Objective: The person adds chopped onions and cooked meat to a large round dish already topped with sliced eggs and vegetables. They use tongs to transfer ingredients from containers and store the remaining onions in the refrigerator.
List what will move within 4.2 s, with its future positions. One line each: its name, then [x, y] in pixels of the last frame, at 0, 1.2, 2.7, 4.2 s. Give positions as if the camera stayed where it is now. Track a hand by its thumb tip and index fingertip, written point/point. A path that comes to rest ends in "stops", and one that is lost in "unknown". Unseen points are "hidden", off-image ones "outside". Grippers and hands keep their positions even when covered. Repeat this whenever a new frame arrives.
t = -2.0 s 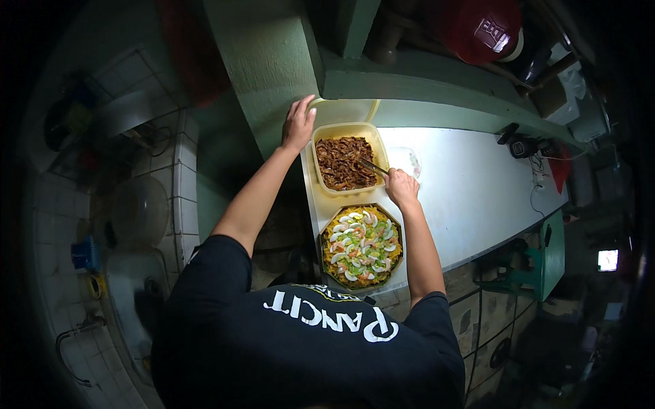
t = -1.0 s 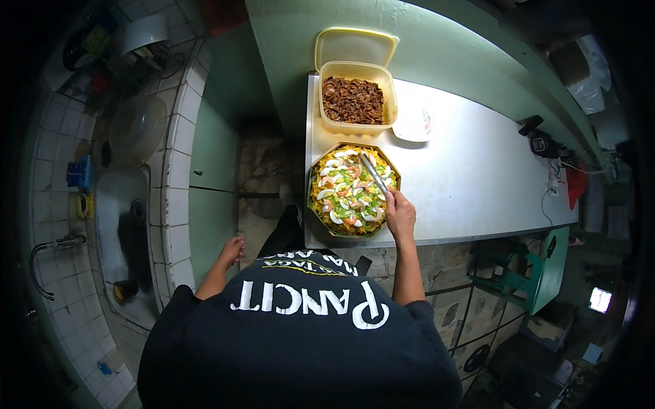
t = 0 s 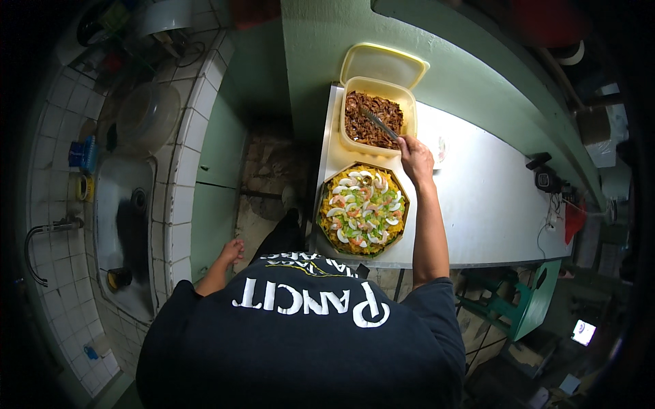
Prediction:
metal tongs: [383, 127] [374, 129] [391, 118] [366, 221]
right hand: [399, 140]/[401, 141] [387, 137]/[391, 144] [399, 122]/[404, 129] [389, 232]/[389, 232]

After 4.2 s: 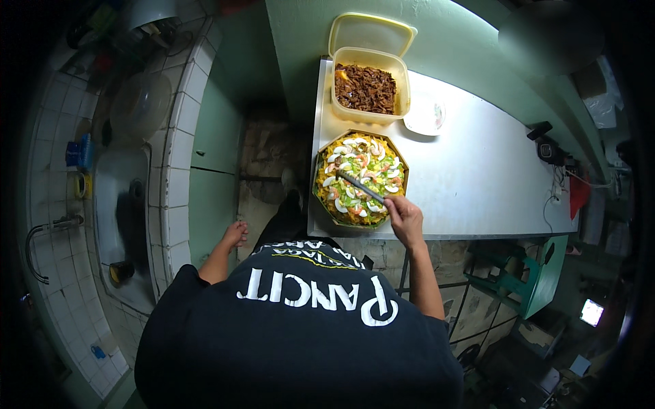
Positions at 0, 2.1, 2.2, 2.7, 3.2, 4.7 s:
metal tongs: [363, 188] [395, 109] [394, 107] [416, 147] [418, 158] [397, 73]
right hand: [388, 199]/[388, 199] [409, 112]/[414, 119] [406, 107]/[411, 115] [441, 153]/[441, 155] [437, 166]/[439, 169] [414, 80]/[416, 84]

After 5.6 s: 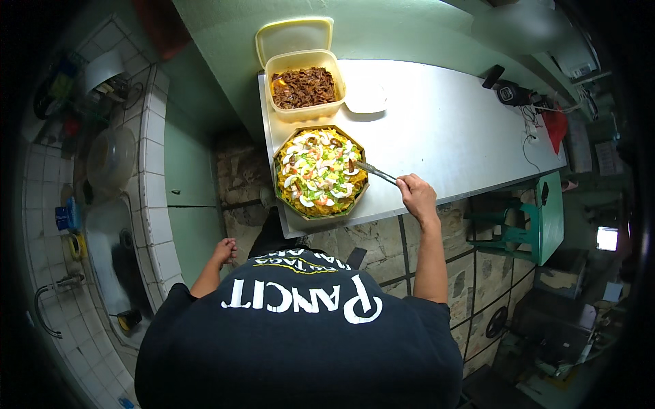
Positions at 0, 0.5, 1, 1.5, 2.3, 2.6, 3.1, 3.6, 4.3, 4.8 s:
metal tongs: [380, 174] [341, 84] [334, 72] [336, 84] [332, 77] [335, 72] [350, 158] [347, 209] [321, 86] [342, 87]
left hand: [233, 241]/[235, 238] [236, 250]/[237, 247] [231, 253]/[233, 253] [229, 251]/[231, 249] [231, 252]/[233, 250] [230, 253]/[232, 251] [234, 249]/[236, 247] [235, 246]/[237, 244] [231, 251]/[233, 249] [230, 250]/[232, 248]
right hand: [401, 180]/[400, 182] [351, 92]/[355, 94] [339, 77]/[344, 80] [347, 84]/[353, 88] [342, 77]/[349, 79] [349, 75]/[354, 79] [376, 170]/[375, 169] [371, 217]/[370, 217] [334, 89]/[341, 92] [365, 94]/[366, 96]

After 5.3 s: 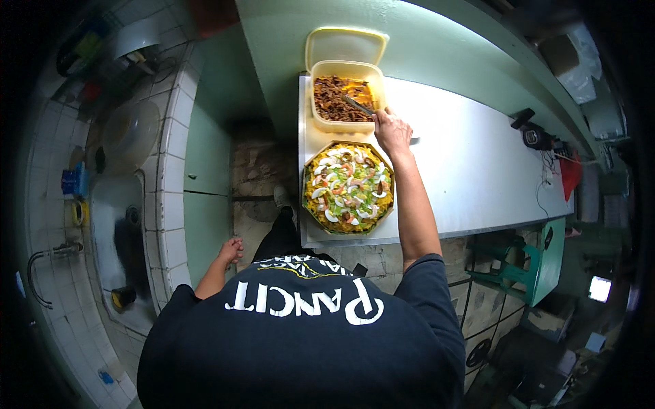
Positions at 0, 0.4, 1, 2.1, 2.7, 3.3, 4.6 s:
metal tongs: [360, 106] [352, 92] [408, 191] [379, 111] [373, 105] [364, 106] [383, 191]
left hand: [240, 242]/[242, 240] [237, 255]/[238, 254] [241, 245]/[243, 244] stops
right hand: [374, 115]/[378, 118] [349, 95]/[348, 94] [420, 204]/[421, 195] [387, 108]/[389, 111] [386, 103]/[390, 104] [379, 108]/[384, 112] [398, 211]/[399, 204]

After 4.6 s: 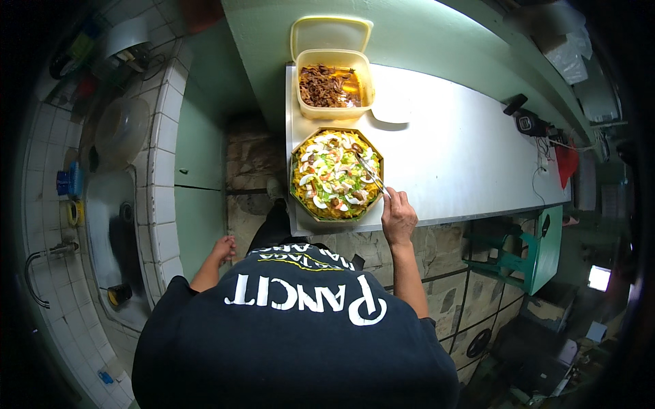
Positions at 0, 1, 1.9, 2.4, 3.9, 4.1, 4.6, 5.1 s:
metal tongs: [372, 176] [357, 93] [351, 95] [354, 87] [364, 104] [361, 105] [365, 184] [377, 175]
right hand: [388, 196]/[389, 189] [368, 98]/[374, 102] [365, 97]/[370, 100] [371, 95]/[374, 99] [383, 114]/[383, 116] [382, 115]/[382, 118] [392, 196]/[389, 197] [401, 192]/[398, 191]

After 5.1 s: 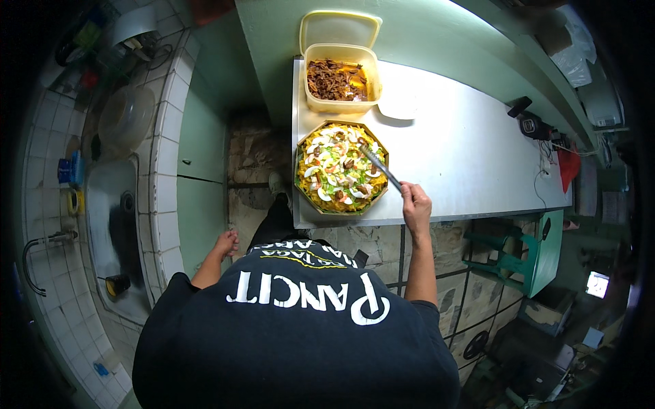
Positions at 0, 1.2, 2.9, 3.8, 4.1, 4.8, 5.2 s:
metal tongs: [382, 169] [347, 96] [334, 86] [350, 70] [356, 63] [360, 80] [371, 74]
right hand: [405, 186]/[403, 185] [361, 105]/[366, 107] [350, 96]/[355, 97] [361, 70]/[369, 77] [373, 67]/[376, 71] [374, 84]/[379, 90] [389, 82]/[390, 86]

